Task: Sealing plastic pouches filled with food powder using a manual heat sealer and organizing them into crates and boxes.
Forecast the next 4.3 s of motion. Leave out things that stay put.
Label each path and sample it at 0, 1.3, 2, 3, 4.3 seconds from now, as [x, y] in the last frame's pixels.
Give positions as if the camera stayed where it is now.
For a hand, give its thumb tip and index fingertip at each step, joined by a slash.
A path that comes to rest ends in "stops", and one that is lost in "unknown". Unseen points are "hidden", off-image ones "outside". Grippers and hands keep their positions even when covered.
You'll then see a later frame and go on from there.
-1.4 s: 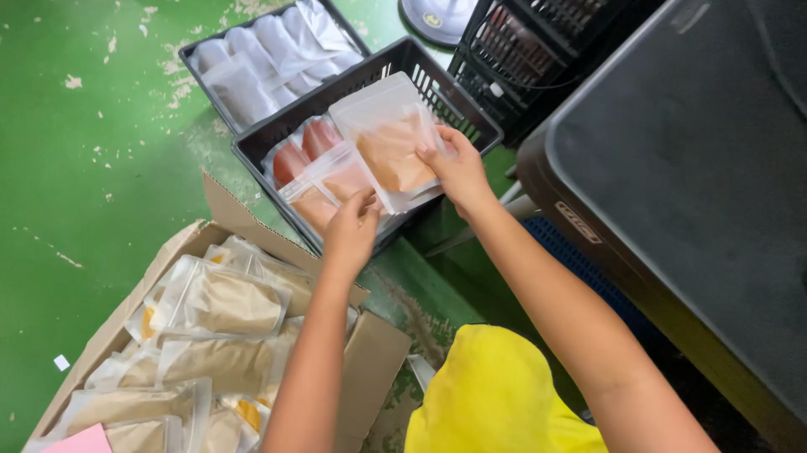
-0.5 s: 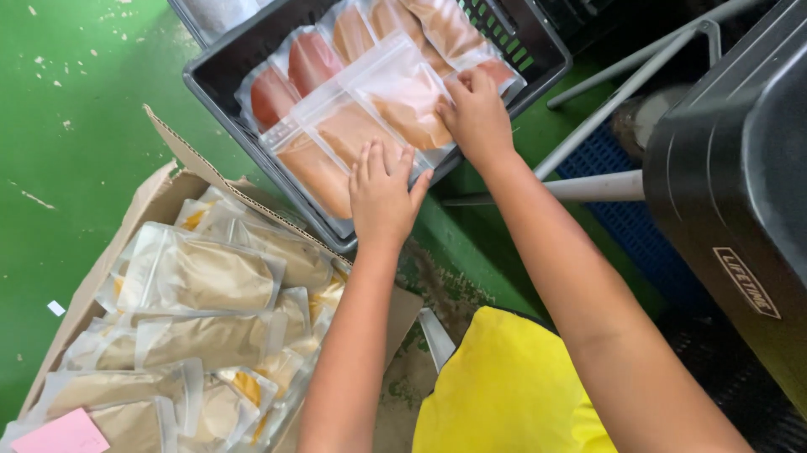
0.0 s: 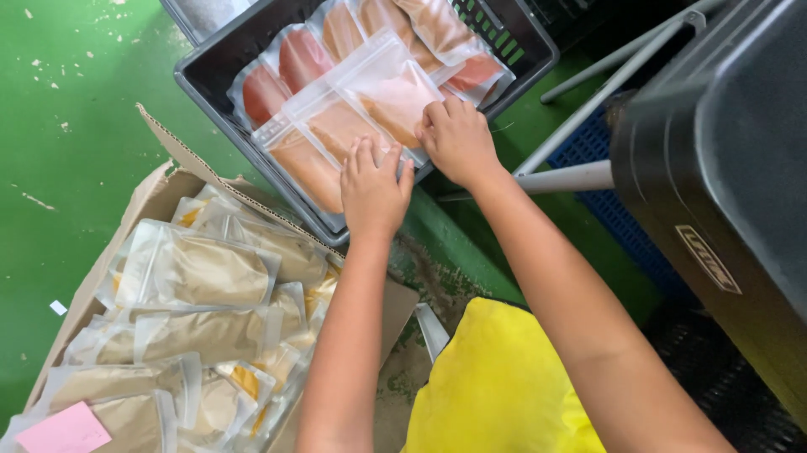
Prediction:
clear pouch of orange powder: [393, 93] [393, 113] stops
left hand: [412, 163]/[397, 146] outside outside outside outside

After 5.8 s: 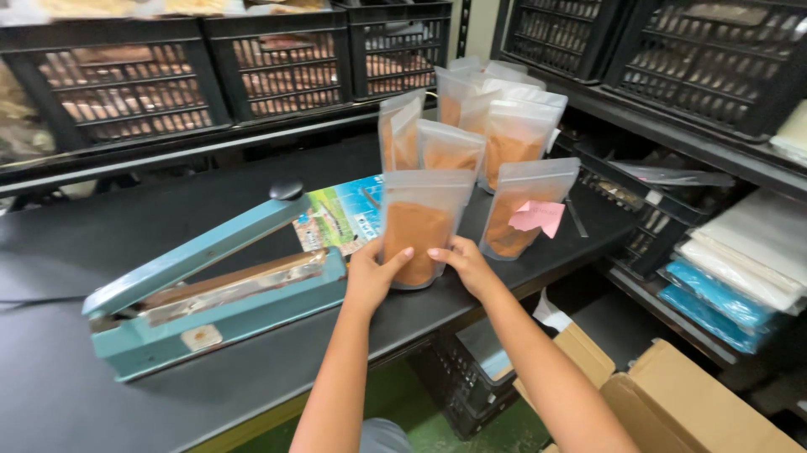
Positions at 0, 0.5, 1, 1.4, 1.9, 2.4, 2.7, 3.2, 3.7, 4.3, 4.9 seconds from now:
clear pouch of orange powder: [420, 228] [389, 232] [194, 323] outside outside outside outside outside outside outside outside
left hand: [416, 249]/[403, 240] [383, 269]/[367, 245] [202, 369]/[184, 349] outside outside outside outside outside outside outside outside
right hand: [426, 250]/[426, 244] [395, 262]/[390, 248] [233, 352]/[236, 332] outside outside outside outside outside outside outside outside

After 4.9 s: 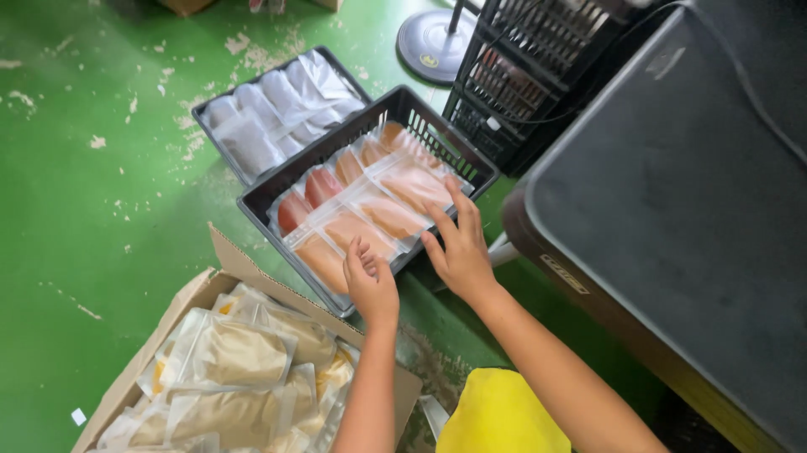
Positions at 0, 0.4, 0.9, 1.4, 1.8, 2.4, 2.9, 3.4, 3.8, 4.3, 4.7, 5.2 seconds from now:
left hand: [377, 258]/[356, 238] [437, 245]/[426, 216] outside outside outside outside outside outside outside outside outside outside
right hand: [424, 230]/[425, 202] [477, 283]/[486, 227] unknown

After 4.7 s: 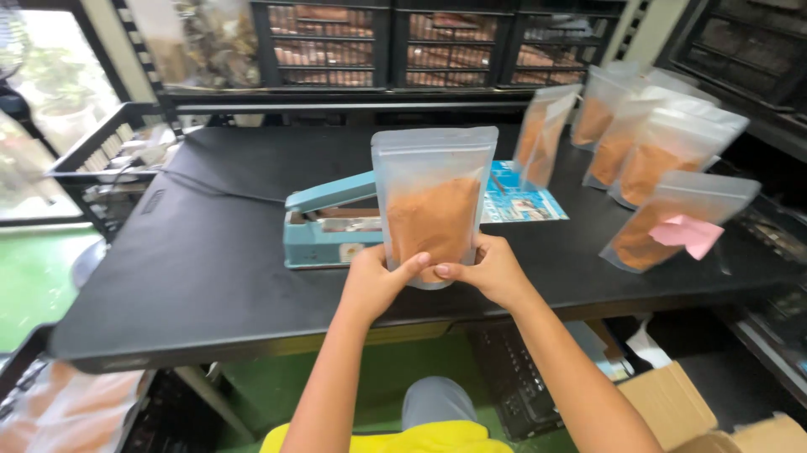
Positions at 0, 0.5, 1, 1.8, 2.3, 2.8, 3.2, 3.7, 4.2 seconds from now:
clear pouch of orange powder: [432, 206] [249, 228] [6, 375] [12, 447] [113, 371] [97, 363] [96, 364] [105, 358] [105, 358]
left hand: [427, 260]/[412, 266] [280, 308]/[261, 318] [37, 404]/[72, 401] outside outside/[105, 445] outside/[109, 443] outside/[114, 442] outside/[108, 437] [126, 430]/[118, 452]
right hand: [433, 268]/[440, 250] [268, 275]/[281, 266] [52, 406]/[80, 371] [55, 437]/[73, 415] [136, 353]/[150, 333] [116, 378]/[124, 353] [116, 384]/[132, 351] outside/[114, 428] [98, 445]/[83, 428]

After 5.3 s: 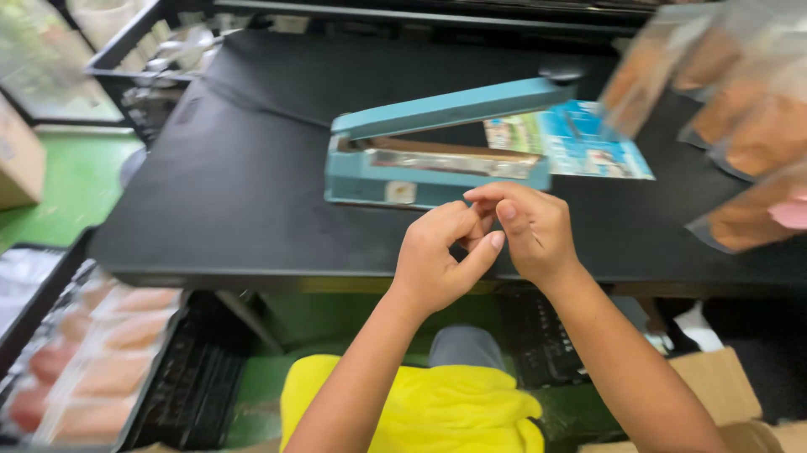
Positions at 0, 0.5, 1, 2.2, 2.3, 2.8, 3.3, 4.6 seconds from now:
clear pouch of orange powder: [653, 76] [653, 76] [653, 76] [656, 77] [659, 78] [613, 94] [627, 114] [581, 192]
clear pouch of orange powder: [629, 69] [629, 69] [629, 69] [629, 69] [629, 69] [629, 69] [670, 114] [649, 167]
left hand: [500, 236]/[468, 258] [669, 204]/[650, 212] [647, 146]/[636, 127] [648, 120]/[626, 98] [644, 118]/[627, 97] [618, 122]/[593, 121] [645, 129]/[607, 134] [585, 226]/[553, 201]
right hand: [502, 200]/[470, 194] [681, 168]/[635, 172] [682, 116]/[682, 103] [651, 116]/[672, 95] [652, 115]/[669, 94] [662, 117]/[673, 101] [646, 144]/[655, 132] [621, 198]/[633, 175]

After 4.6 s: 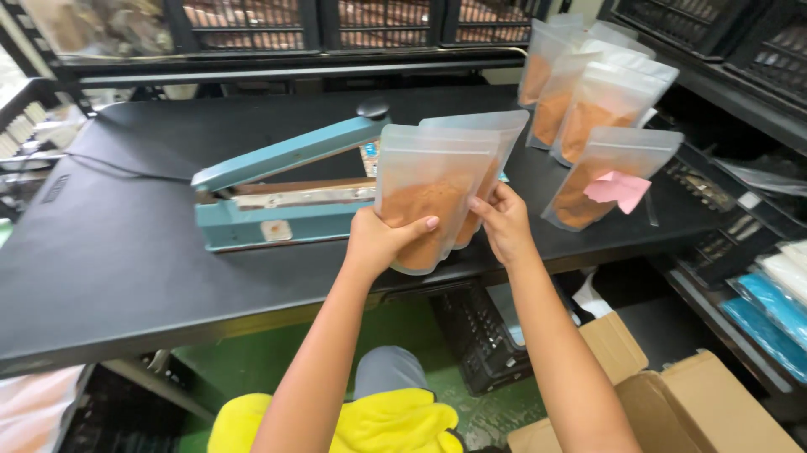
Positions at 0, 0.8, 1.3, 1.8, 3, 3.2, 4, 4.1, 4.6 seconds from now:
clear pouch of orange powder: [426, 199] [193, 263] outside outside outside outside outside outside outside
clear pouch of orange powder: [483, 170] [176, 245] outside outside outside outside outside stops
left hand: [436, 226]/[415, 211] [227, 281]/[212, 272] [15, 381]/outside outside outside outside outside outside outside
right hand: [465, 198]/[474, 178] [267, 263]/[272, 218] [58, 366]/[65, 315] outside outside outside outside outside outside

